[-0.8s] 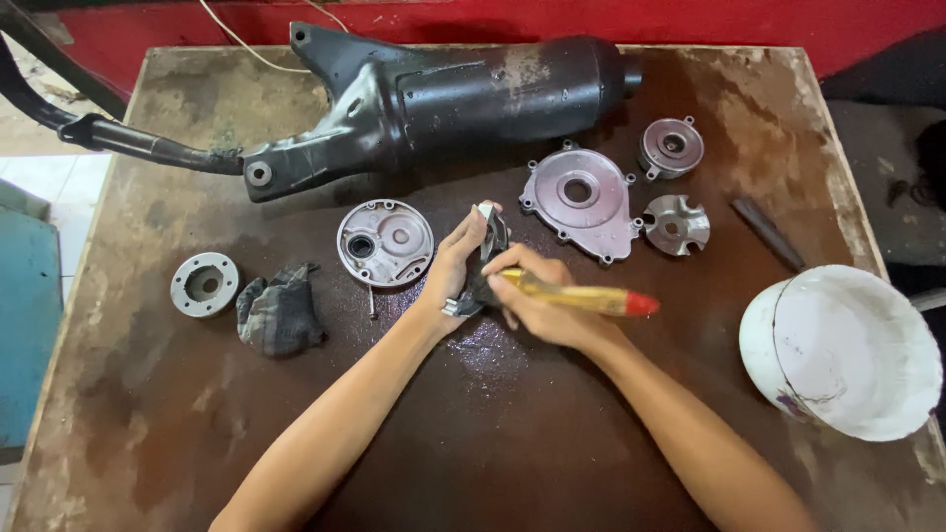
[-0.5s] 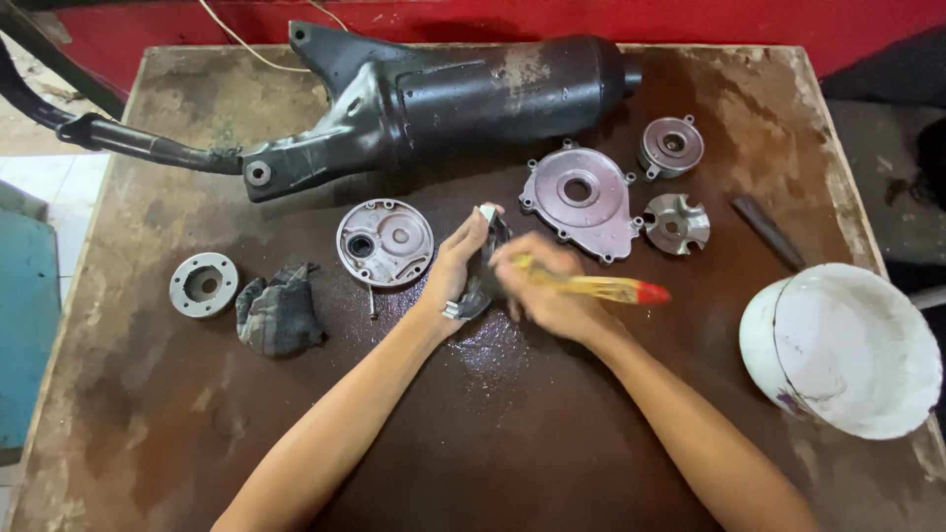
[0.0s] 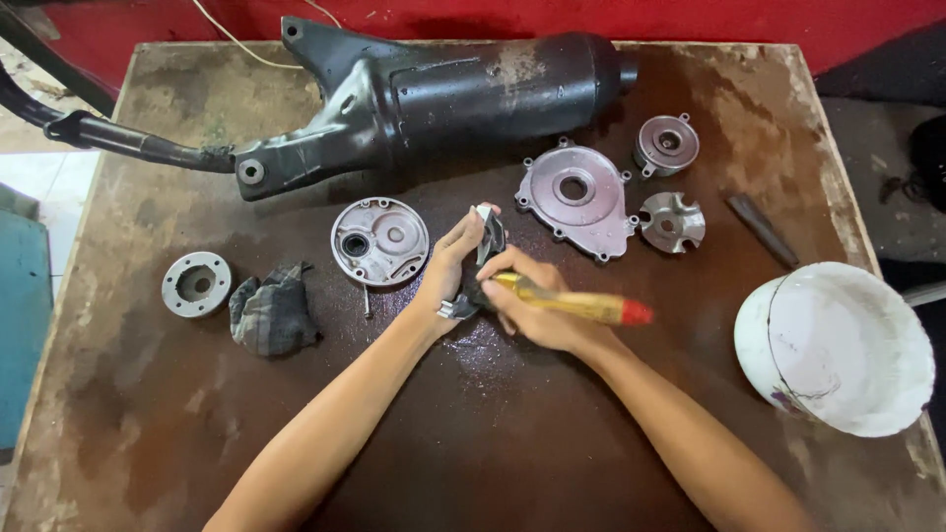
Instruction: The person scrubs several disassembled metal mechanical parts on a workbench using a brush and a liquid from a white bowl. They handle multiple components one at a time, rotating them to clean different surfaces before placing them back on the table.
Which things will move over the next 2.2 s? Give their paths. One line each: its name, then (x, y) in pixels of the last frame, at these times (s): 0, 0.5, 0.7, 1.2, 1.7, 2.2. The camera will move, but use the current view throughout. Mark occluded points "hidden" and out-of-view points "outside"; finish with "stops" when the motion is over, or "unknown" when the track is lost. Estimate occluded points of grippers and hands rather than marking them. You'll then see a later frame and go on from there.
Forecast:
yellow brush with red tip: (562, 301) (559, 309) (575, 276) (578, 274) (560, 297) (560, 303)

